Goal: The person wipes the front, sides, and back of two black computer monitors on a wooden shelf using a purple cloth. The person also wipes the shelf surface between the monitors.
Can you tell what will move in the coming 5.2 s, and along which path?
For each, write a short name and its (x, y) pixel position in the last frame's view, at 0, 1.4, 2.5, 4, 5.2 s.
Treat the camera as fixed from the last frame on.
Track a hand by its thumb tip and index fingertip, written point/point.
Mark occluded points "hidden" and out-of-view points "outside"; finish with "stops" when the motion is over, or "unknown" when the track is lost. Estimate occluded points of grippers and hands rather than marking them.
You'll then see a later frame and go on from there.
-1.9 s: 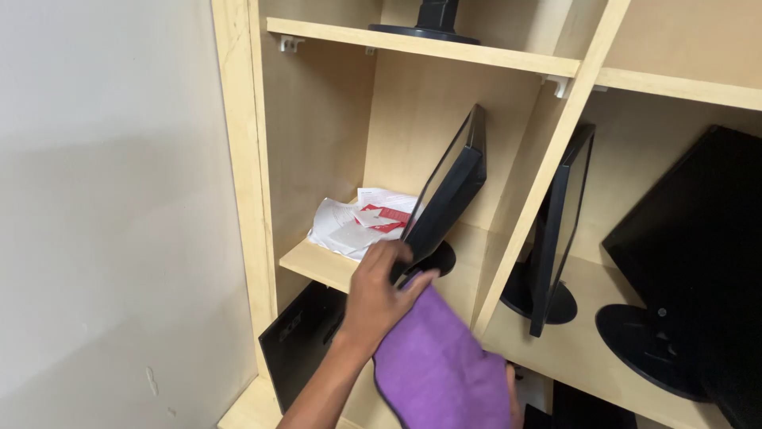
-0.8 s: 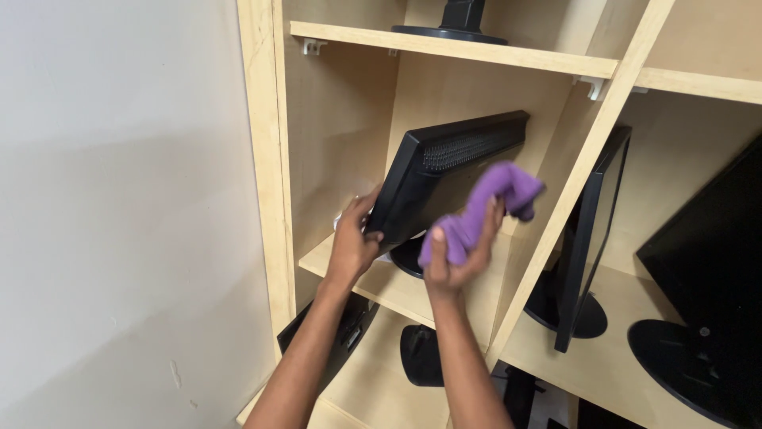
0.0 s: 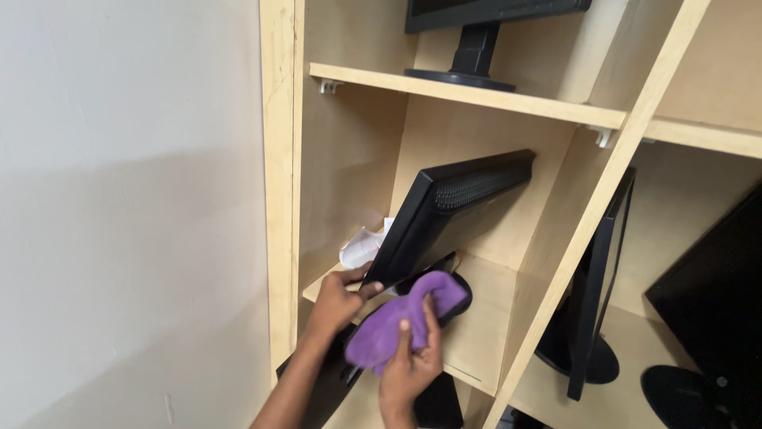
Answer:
purple cloth: (405, 319) (714, 49) outside (448, 111) (541, 117)
black Acer monitor: (443, 217) (483, 228) stops
black Lenovo monitor: (482, 18) (482, 18) outside outside outside
left hand: (381, 285)/(372, 264) (586, 4)/outside (554, 59)/(552, 16) (411, 95)/(408, 82) (444, 111)/(441, 109)
right hand: (401, 318)/(418, 298) (633, 59)/outside (582, 12)/outside (403, 92)/(409, 96) (513, 93)/(518, 107)

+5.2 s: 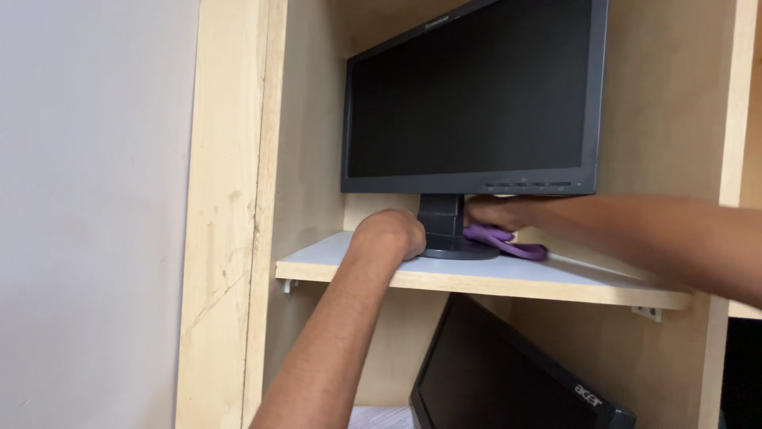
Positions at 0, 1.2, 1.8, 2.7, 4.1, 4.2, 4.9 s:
purple cloth: (502, 242) (411, 186) (443, 224) (540, 222) (551, 24) (536, 18) (415, 71)
black Lenovo monitor: (464, 105) (467, 114) (472, 124) (494, 100) (457, 106) (454, 101) (464, 99)
left hand: (415, 248)/(405, 243) (413, 247)/(406, 245) (410, 246)/(405, 246) (447, 156)/(452, 187) (576, 15)/outside (556, 4)/outside (426, 46)/(406, 27)
right hand: (469, 220)/(474, 232) (413, 216)/(397, 200) (448, 231)/(434, 218) (545, 151)/(538, 172) (600, 6)/(546, 25) (578, 22)/(542, 37) (548, 63)/(585, 34)

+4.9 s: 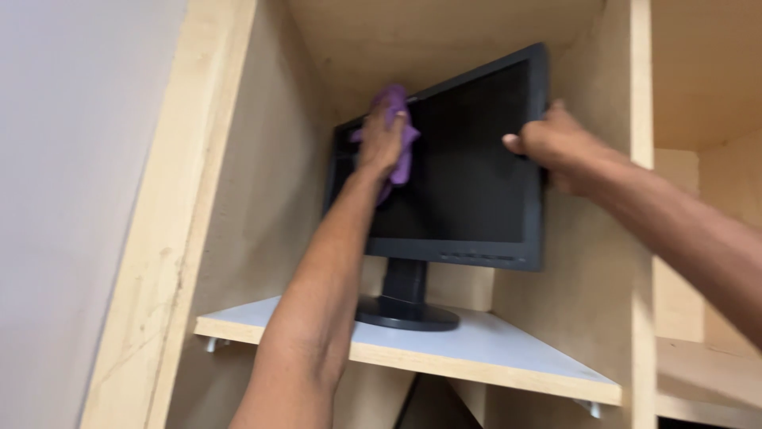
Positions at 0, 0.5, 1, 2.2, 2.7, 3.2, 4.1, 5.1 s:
purple cloth: (394, 137) (467, 109) (364, 156) (506, 193) (363, 222) (347, 239) (461, 170) (278, 309)
black Lenovo monitor: (438, 167) (447, 174) (448, 164) (433, 161) (439, 162) (432, 171) (450, 114) (359, 114)
left hand: (404, 115)/(387, 97) (475, 96)/(474, 62) (368, 126)/(354, 110) (528, 204)/(512, 150) (361, 186)/(349, 189) (355, 209)/(354, 217) (483, 113)/(438, 74) (296, 286)/(295, 218)
right hand: (512, 138)/(551, 112) (527, 120)/(549, 105) (522, 113)/(546, 104) (576, 69)/(508, 92) (543, 87)/(513, 101) (517, 100)/(504, 120) (552, 136)/(456, 161) (382, 174)/(359, 179)

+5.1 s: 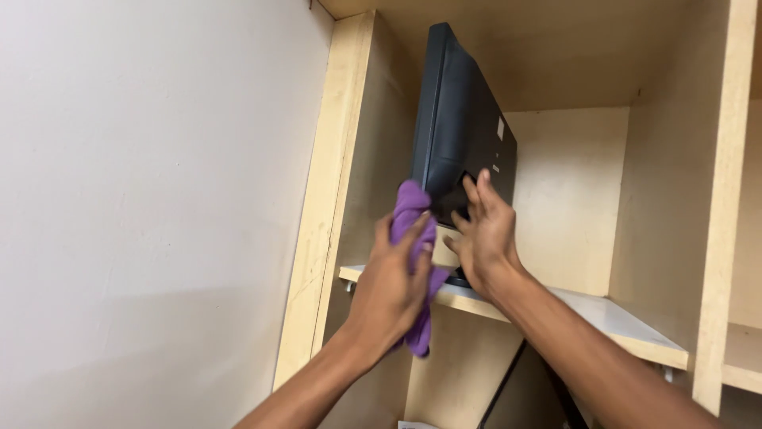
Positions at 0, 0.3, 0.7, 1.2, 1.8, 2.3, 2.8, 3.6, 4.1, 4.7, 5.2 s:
purple cloth: (416, 256) (443, 227) (518, 158) (557, 116) (476, 91) (525, 188) (459, 129) (487, 235) (469, 248) (542, 284) (560, 293)
black Lenovo monitor: (464, 137) (476, 122) (465, 73) (460, 139) (458, 145) (468, 141) (480, 150) (457, 154) (451, 153) (459, 161) (450, 162)
left hand: (425, 243)/(425, 206) (422, 203)/(448, 170) (464, 101)/(437, 83) (447, 121)/(403, 117) (422, 108)/(398, 117) (427, 114)/(404, 120) (424, 112)/(405, 118) (413, 113)/(393, 116) (414, 115)/(391, 114) (431, 126)/(410, 125) (436, 144)/(414, 128)
right hand: (480, 176)/(468, 178) (451, 231)/(434, 206) (559, 161)/(559, 140) (562, 110)/(599, 116) (471, 92)/(484, 76) (535, 135)/(533, 154) (438, 133)/(455, 128) (470, 212)/(473, 226) (440, 249)/(445, 246) (538, 286)/(540, 269) (524, 286)/(546, 284)

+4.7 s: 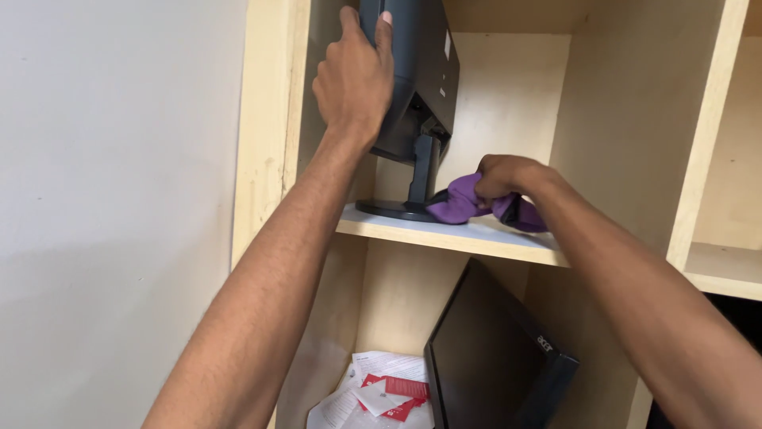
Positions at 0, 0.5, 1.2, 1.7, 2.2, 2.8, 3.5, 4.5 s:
purple cloth: (482, 203) (499, 210) (418, 232) (610, 253) outside (723, 294) (756, 250) outside
black Lenovo monitor: (414, 69) (403, 70) (407, 78) (417, 106) (518, 106) (627, 55) stops
left hand: (382, 21)/(352, 21) (389, 46)/(357, 24) (421, 82)/(373, 58) (431, 88)/(393, 81) (488, 91)/(477, 58) (742, 120)/outside outside/(693, 178) (730, 214)/(657, 216)
right hand: (480, 205)/(479, 189) (467, 206)/(485, 202) (383, 217)/(407, 210) (562, 228)/(598, 249) (761, 252)/outside (673, 261)/(656, 271) (746, 237)/(732, 247) (757, 232)/(750, 236)

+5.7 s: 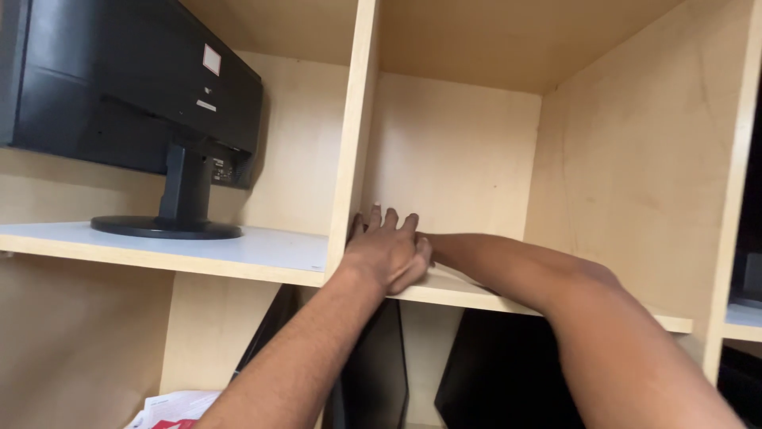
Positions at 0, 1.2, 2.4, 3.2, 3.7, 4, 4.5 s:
purple cloth: hidden (614, 294) outside outside outside (756, 285) (691, 284)
left hand: (420, 244)/(410, 215) (395, 189)/(388, 170) (727, 275)/(695, 263) outside outside outside outside
right hand: (392, 249)/(389, 261) (643, 324)/(623, 299) outside/(759, 336) outside outside (754, 260)/(719, 263) (695, 282)/(655, 270)

